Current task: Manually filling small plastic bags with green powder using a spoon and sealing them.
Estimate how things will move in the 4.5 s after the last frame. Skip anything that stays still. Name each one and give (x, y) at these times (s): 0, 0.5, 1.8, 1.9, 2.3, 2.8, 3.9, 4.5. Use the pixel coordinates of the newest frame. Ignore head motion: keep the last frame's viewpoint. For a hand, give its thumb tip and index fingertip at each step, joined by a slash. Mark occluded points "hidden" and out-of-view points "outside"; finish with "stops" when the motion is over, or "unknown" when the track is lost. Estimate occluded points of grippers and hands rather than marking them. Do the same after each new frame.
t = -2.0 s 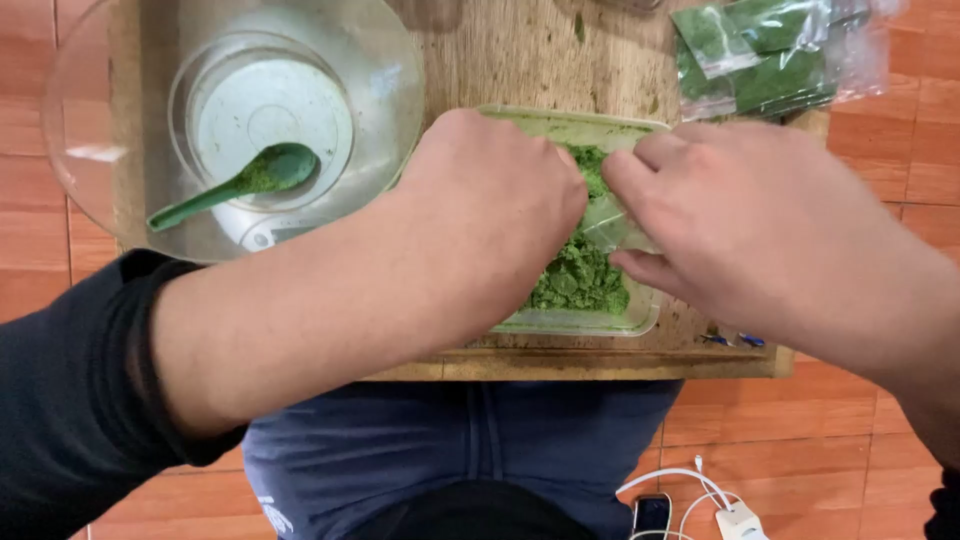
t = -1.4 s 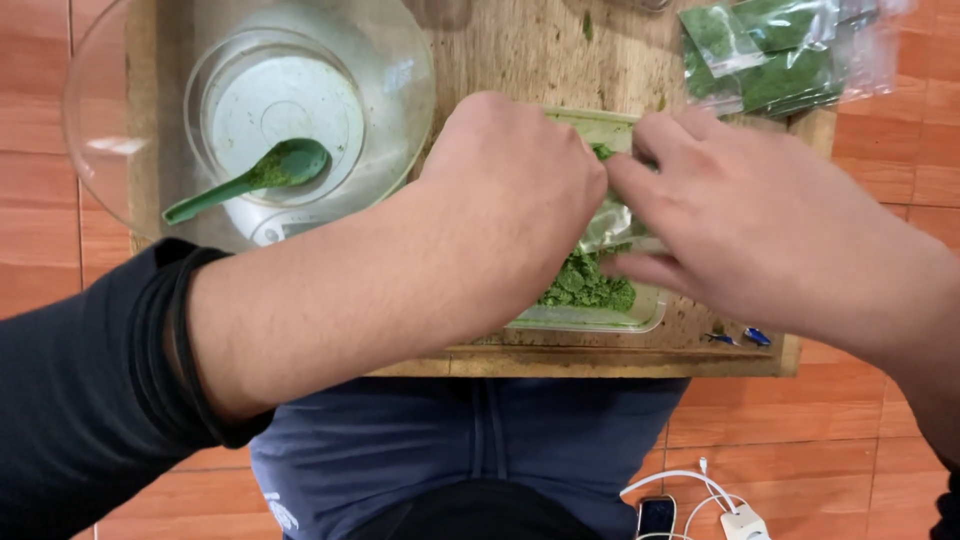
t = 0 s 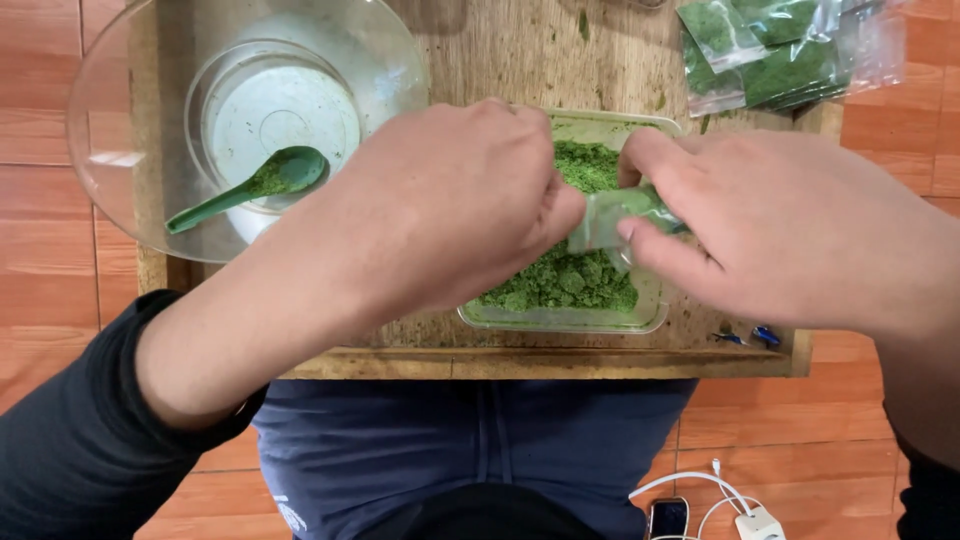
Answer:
small clear zip bag with red stripe: (618, 218) hidden (640, 162) (640, 159) (632, 160) (623, 178) (625, 175) (631, 174)
small powder-dusted clear zip bag: hidden hidden hidden (571, 141) (548, 158) (557, 166) (567, 161) (565, 174)
left hand: (565, 177)/(494, 226) (553, 220)/(577, 170) (503, 145)/(540, 125) (468, 138)/(530, 137) (497, 176)/(526, 135) (492, 137)/(527, 126) (568, 184)/(554, 142) (589, 224)/(539, 162)
right hand: (628, 228)/(659, 185) (603, 216)/(600, 243) (665, 158)/(655, 162) (660, 159)/(651, 145) (654, 158)/(646, 162) (654, 171)/(647, 175) (653, 174)/(640, 172) (655, 167)/(638, 164)

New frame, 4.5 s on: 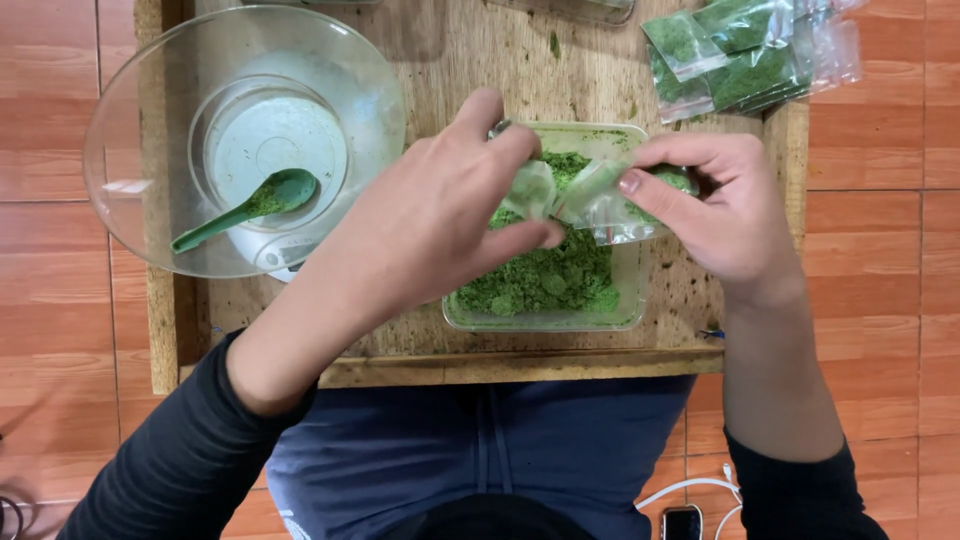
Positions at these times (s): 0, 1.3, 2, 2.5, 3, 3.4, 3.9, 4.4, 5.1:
small clear zip bag with red stripe: (588, 187) (559, 189) (580, 308) stops
small powder-dusted clear zip bag: (530, 191) (532, 192) (512, 184) (514, 191) (538, 192) (563, 175) (559, 178) (549, 197) (539, 180)
small powder-dusted clear zip bag: hidden hidden (572, 233) (611, 228) (568, 243) hidden hidden hidden (564, 229)
left hand: (556, 235)/(504, 180) (525, 227)/(549, 154) (498, 172)/(521, 186) (480, 187)/(500, 185) (520, 170)/(496, 182) (548, 183)/(517, 189) (545, 190)/(519, 196) (513, 201)/(520, 191) (522, 174)/(510, 178)
right hand: (615, 179)/(599, 177) (544, 204)/(577, 139) (576, 198)/(564, 207) (606, 174)/(570, 208) (548, 201)/(541, 187) (540, 187)/(590, 222) (512, 224)/(534, 134) (523, 231)/(527, 220) (541, 192)/(539, 179)

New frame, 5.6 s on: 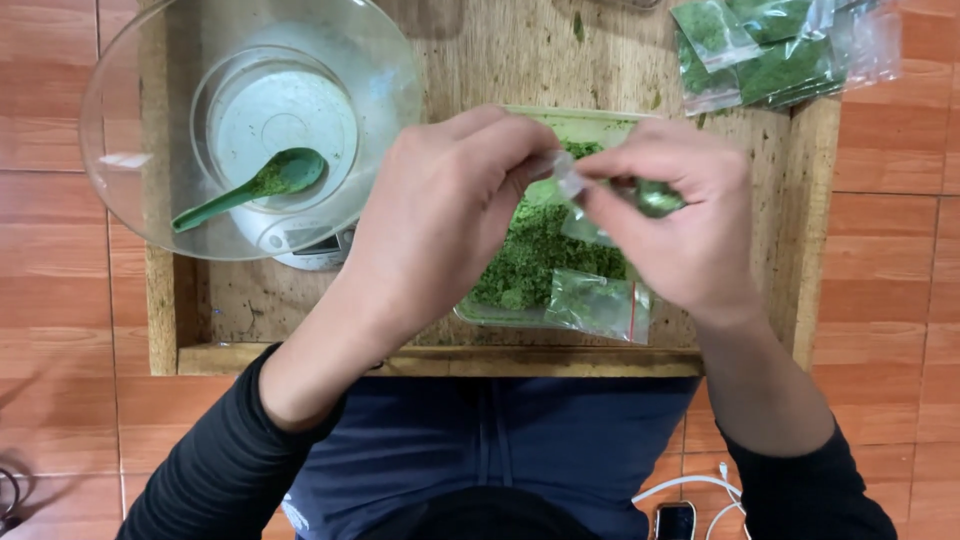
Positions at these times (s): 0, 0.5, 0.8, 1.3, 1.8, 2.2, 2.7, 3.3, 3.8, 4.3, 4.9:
small powder-dusted clear zip bag: (588, 222) (592, 223) (573, 213) (578, 193) (581, 174) (584, 154) hidden hidden hidden hidden hidden
small zip bag with green powder: hidden (669, 197) (665, 199) (667, 197) (661, 206) (644, 205) (616, 200) (644, 194) (526, 170) (537, 130) (537, 156)
small zip bag with green powder: hidden hidden hidden hidden hidden hidden (658, 181) (658, 178) (673, 153) (656, 113) (631, 147)
left hand: (542, 155)/(544, 159) outside (625, 24)/outside (554, 160)/(565, 161) (544, 185)/(602, 185) (529, 106)/(562, 139) (595, 78)/(592, 44) (605, 236)/(660, 110) (543, 190)/(583, 116) (561, 162)/(575, 64) (584, 164)/(528, 160)
right hand: (569, 176)/(572, 170) (617, 195)/(583, 163) (606, 200)/(586, 174) (598, 188)/(591, 159) (582, 190)/(599, 199) (604, 190)/(594, 184) (627, 191)/(613, 164) (610, 223)/(660, 147) (659, 176)/(644, 135) (641, 127)/(623, 95) (610, 177)/(605, 121)

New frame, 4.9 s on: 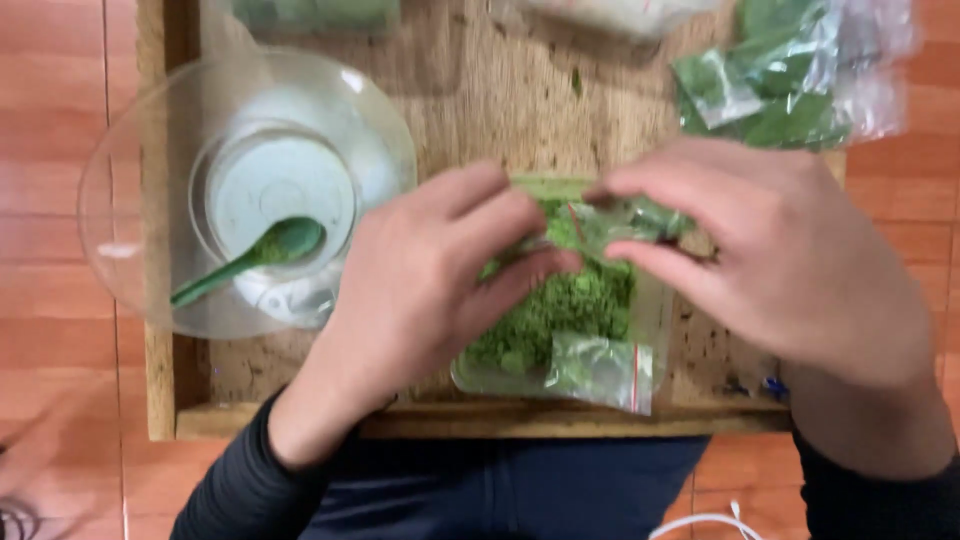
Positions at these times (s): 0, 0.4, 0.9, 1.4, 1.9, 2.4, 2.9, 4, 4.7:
small zip bag with green powder: (528, 245) (521, 235) (523, 229) (530, 244) (524, 241) (536, 293) (536, 289) (555, 272) (514, 232)
small zip bag with green powder: (627, 225) (617, 231) (628, 244) (623, 255) (611, 241) (611, 217) (605, 220) (625, 224) (618, 227)
left hand: (576, 254)/(519, 248) (560, 229)/(499, 229) (560, 224)/(494, 234) (536, 206)/(537, 199) (582, 262)/(536, 208) (567, 239)/(547, 240) (568, 238)/(546, 235) (560, 235)/(545, 231) (552, 252)/(519, 217)
right hand: (606, 254)/(599, 198) (594, 253)/(592, 220) (597, 275)/(586, 218) (613, 289)/(586, 229) (599, 277)/(587, 225) (638, 210)/(633, 185) (622, 197)/(648, 186) (589, 233)/(596, 220) (599, 219)/(583, 217)

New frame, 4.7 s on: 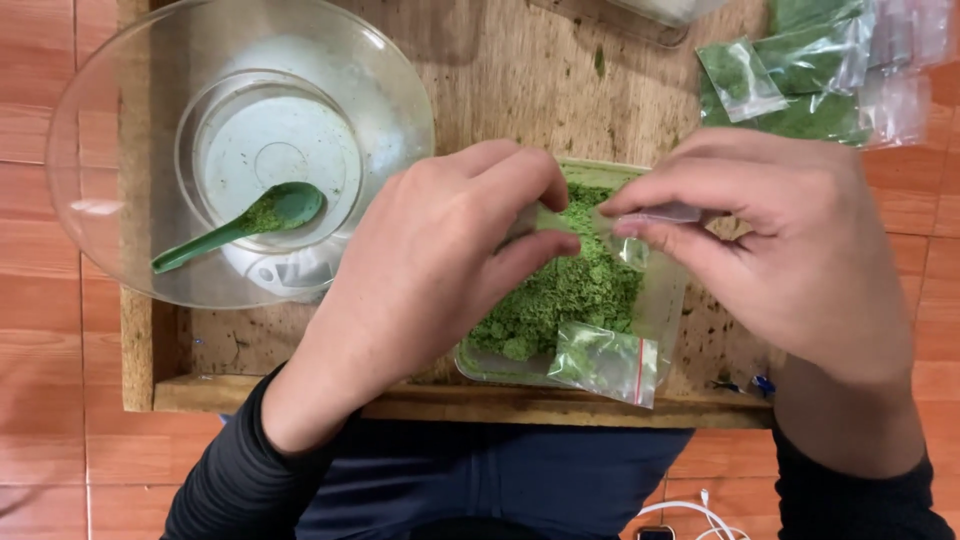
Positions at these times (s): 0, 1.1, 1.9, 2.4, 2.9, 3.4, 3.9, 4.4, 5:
small zip bag with green powder: (537, 222) (566, 209) (593, 242) (625, 188) (626, 233) (541, 231) (517, 237) (593, 289) (598, 274)
small zip bag with green powder: (645, 225) (646, 214) (658, 232) (659, 237) (675, 242) (672, 226) (654, 217) (652, 273) (658, 247)
left hand: (574, 246)/(545, 207) (577, 252)/(591, 174) (605, 210)/(591, 201) (624, 205)/(588, 220) (619, 227)/(581, 243) (478, 191)/(455, 212) (482, 221)/(481, 149) (600, 275)/(580, 271) (587, 273)/(556, 254)
right hand: (625, 215)/(610, 212) (610, 259)/(597, 214) (566, 284)/(579, 201) (572, 265)/(594, 193) (577, 277)/(570, 222) (649, 211)/(604, 191) (640, 182)/(652, 122) (565, 293)/(572, 287) (563, 309)/(583, 223)

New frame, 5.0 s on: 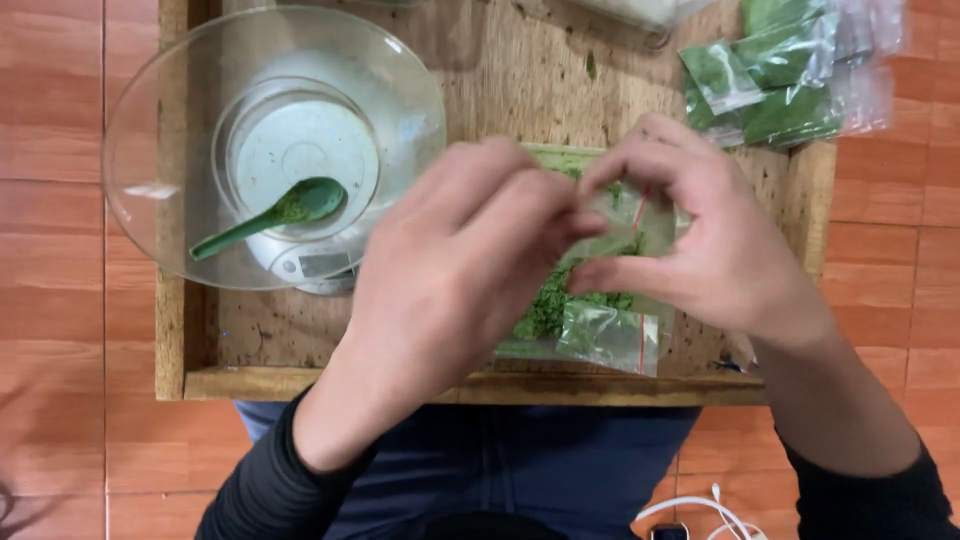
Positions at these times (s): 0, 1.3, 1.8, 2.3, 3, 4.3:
small clear zip bag with red stripe: (607, 337) (607, 337) (607, 337) (587, 326) (679, 300) (630, 230)
left hand: (590, 222)/(563, 210) (625, 333)/(600, 322) (654, 404)/(638, 356) (598, 361)/(620, 339) (622, 285)/(604, 251) (489, 304)/(486, 267)

